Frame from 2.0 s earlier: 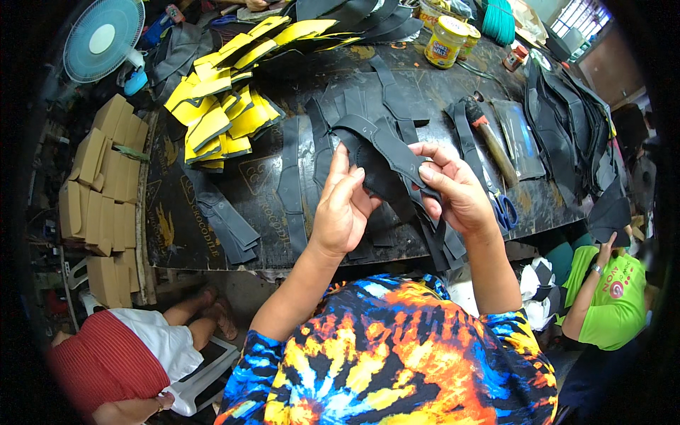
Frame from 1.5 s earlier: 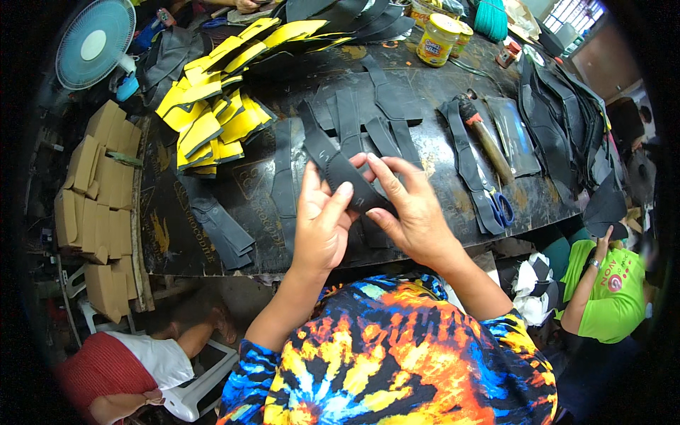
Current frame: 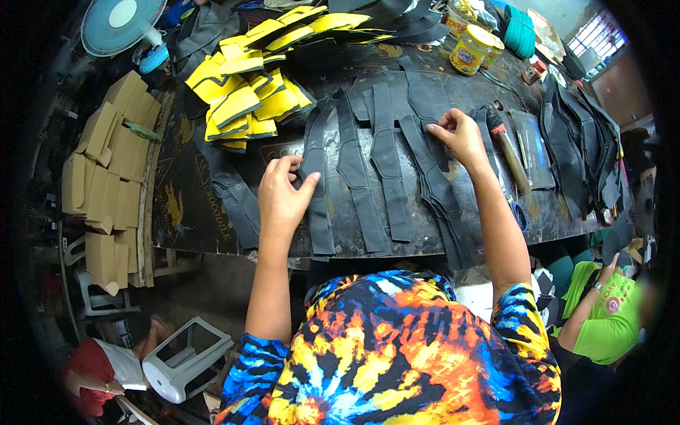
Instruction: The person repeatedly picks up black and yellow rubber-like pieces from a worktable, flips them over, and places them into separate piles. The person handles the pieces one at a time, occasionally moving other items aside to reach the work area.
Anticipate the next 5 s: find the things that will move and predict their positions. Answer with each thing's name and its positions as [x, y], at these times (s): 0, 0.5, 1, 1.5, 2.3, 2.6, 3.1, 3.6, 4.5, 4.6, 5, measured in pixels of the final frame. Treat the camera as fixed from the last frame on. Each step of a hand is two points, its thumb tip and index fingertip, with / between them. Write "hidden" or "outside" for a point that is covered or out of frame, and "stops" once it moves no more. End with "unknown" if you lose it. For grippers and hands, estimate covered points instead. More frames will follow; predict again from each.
black rubber strip: [423, 101] [440, 103] [371, 134] hidden hidden hidden hidden hidden hidden hidden hidden
stack of black rubber strips: [314, 175] [317, 173] [316, 168] [350, 156] [296, 173] stops
stack of black rubber strips: [493, 171] [493, 171] [493, 171] [493, 171] [480, 172] [518, 158] [550, 87] [513, 116] [507, 110] stops
small yellow can: [492, 52] [492, 52] [492, 52] [492, 52] [492, 52] [492, 52] [492, 52] [492, 52] [484, 46] [476, 42] [473, 38]
left hand: [316, 177]/[298, 161] [321, 176]/[300, 156] [321, 170]/[316, 167] [339, 178]/[342, 158] [289, 182]/[297, 170] [288, 184]/[296, 173] [285, 184]/[295, 172] [288, 183]/[297, 173] [291, 188]/[299, 179] stops
right hand: [430, 128]/[441, 126] [442, 102]/[442, 93] [378, 124]/[372, 68] [365, 236]/[357, 178] [470, 196]/[487, 180] [510, 172]/[505, 167] [543, 78]/[537, 72] [499, 117]/[497, 115] [460, 70]/[484, 48] [459, 76]/[478, 50] [479, 97]/[494, 101]

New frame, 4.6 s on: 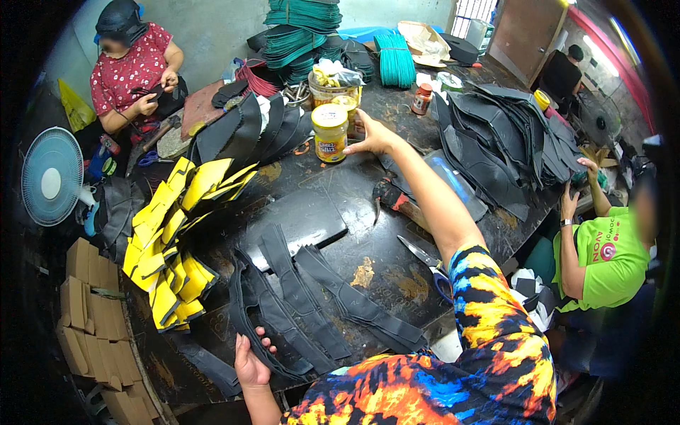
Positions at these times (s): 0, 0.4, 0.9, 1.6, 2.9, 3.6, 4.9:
stack of black rubber strips: [241, 317] [240, 319] [239, 318] [238, 317] [388, 214] [394, 156] [386, 164]
hammer with wooden handle: [410, 209] [410, 209] [410, 209] [409, 205] [332, 183] stops
left hand: [241, 337]/[245, 325] [240, 338]/[244, 327] [240, 337]/[244, 324] [240, 332]/[242, 320] [387, 224]/[373, 189] [386, 232]/[365, 198] [308, 335]/[301, 316]
right hand: [346, 154]/[358, 110] [378, 159]/[395, 152] [378, 129]/[385, 119] [390, 204]/[396, 184] [405, 193]/[389, 192] [398, 129]/[396, 121] [353, 307]/[367, 284]

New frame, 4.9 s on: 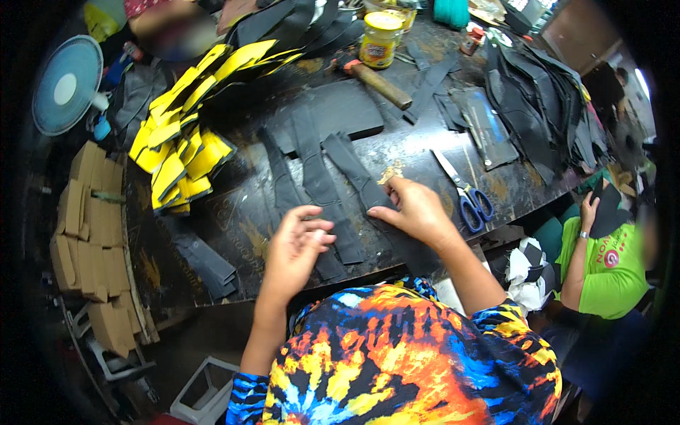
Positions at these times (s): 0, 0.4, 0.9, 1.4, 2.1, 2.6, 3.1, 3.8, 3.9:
thick stack of black rubber strips: [374, 197] [380, 194] [484, 60] [441, 94] stops
stack of black rubber strips: [200, 257] [200, 257] [200, 257] [200, 257] [200, 257] [195, 248] [196, 250] [307, 217] [329, 206]
left hand: [320, 233]/[317, 211] [359, 231]/[353, 198] [268, 231]/[242, 210] [259, 238]/[235, 218] [221, 217]/[211, 206] [188, 227]/[173, 235] [185, 227]/[171, 231] [299, 254]/[287, 221] [327, 247]/[321, 212]
right hand: [372, 214]/[391, 194] [382, 208]/[388, 193] [486, 50]/[471, 40] [435, 91]/[444, 81] [328, 196]/[330, 189] [314, 216]/[314, 204] [315, 226]/[313, 211] [326, 181]/[288, 219] [346, 168]/[312, 196]

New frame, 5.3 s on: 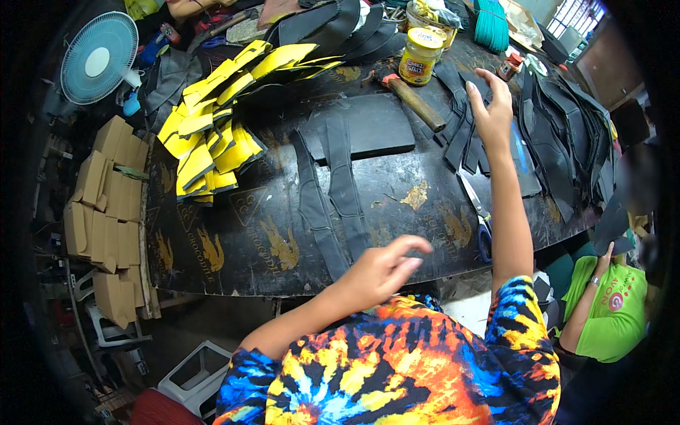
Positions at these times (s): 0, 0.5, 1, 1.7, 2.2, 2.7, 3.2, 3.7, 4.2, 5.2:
stack of black rubber strips: [476, 106] [476, 122] [476, 122] [476, 122] [476, 122] hidden hidden hidden hidden hidden
stack of black rubber strips: [343, 189] [343, 189] [344, 188] [381, 150] [476, 96] [463, 94] [492, 115] stops
stack of black rubber strips: [313, 204] [313, 204] [313, 204] [313, 204] [313, 204] [313, 204] [311, 212] [302, 205] [509, 112] [470, 112]
left hand: [420, 260]/[429, 246] [288, 296]/[288, 286] [254, 254]/[252, 239] [261, 240]/[252, 224] [259, 237]/[244, 219] [260, 238]/[245, 219] [288, 233]/[287, 219] [297, 227]/[299, 212] [292, 228]/[286, 210] [348, 231]/[349, 218]
right hand: [470, 84]/[479, 72] [312, 200]/[325, 182] [344, 180]/[365, 169] [383, 159]/[379, 125] [483, 100]/[468, 81] [467, 94]/[459, 78] [319, 216]/[333, 193] [303, 223]/[312, 186] [518, 131]/[508, 84] [404, 179]/[411, 159]

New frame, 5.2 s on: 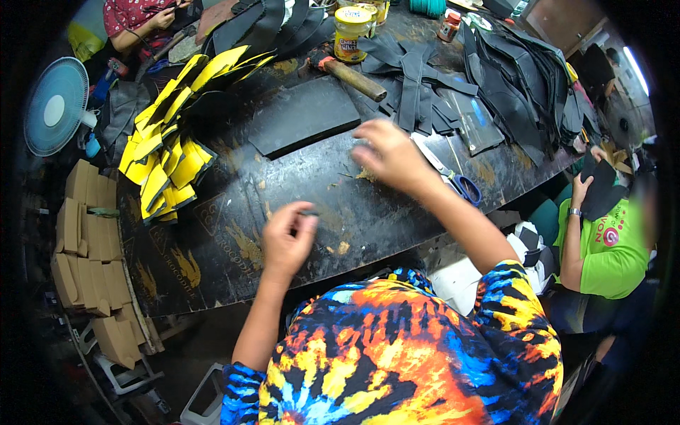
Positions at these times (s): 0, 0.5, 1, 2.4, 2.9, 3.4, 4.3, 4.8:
blue-handled scissors: [450, 175] [450, 175] [450, 175] [465, 134] [468, 144] stops
left hand: [311, 219]/[310, 207] [258, 208]/[253, 191] [317, 229]/[310, 207] [431, 251]/[437, 202] [259, 184]/[252, 163] [253, 190]/[248, 174] [259, 190]/[252, 171] [250, 190]/[241, 170]
right hand: [357, 157]/[360, 135] [354, 205]/[361, 159] [354, 250]/[345, 198] [459, 132]/[469, 123] [376, 268]/[368, 221] [377, 288]/[362, 248] [379, 254]/[382, 196] [320, 263]/[307, 208]

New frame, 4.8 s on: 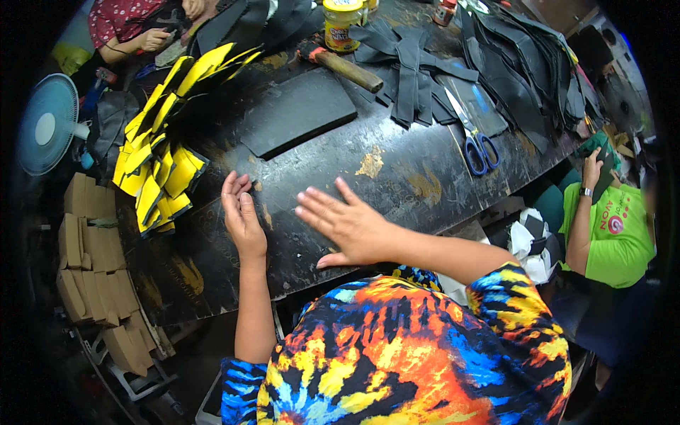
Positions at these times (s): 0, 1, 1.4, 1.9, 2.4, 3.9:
left hand: [245, 193]/[235, 172] [401, 242]/[394, 187] [357, 223]/[319, 145] [388, 260]/[353, 163] [361, 194]/[337, 134] [199, 108]/[201, 92]
right hand: [322, 263]/[306, 207] [344, 185]/[318, 160] [343, 117]/[306, 82] [360, 114]/[287, 128] [375, 143]/[305, 154] [258, 82]/[233, 75]

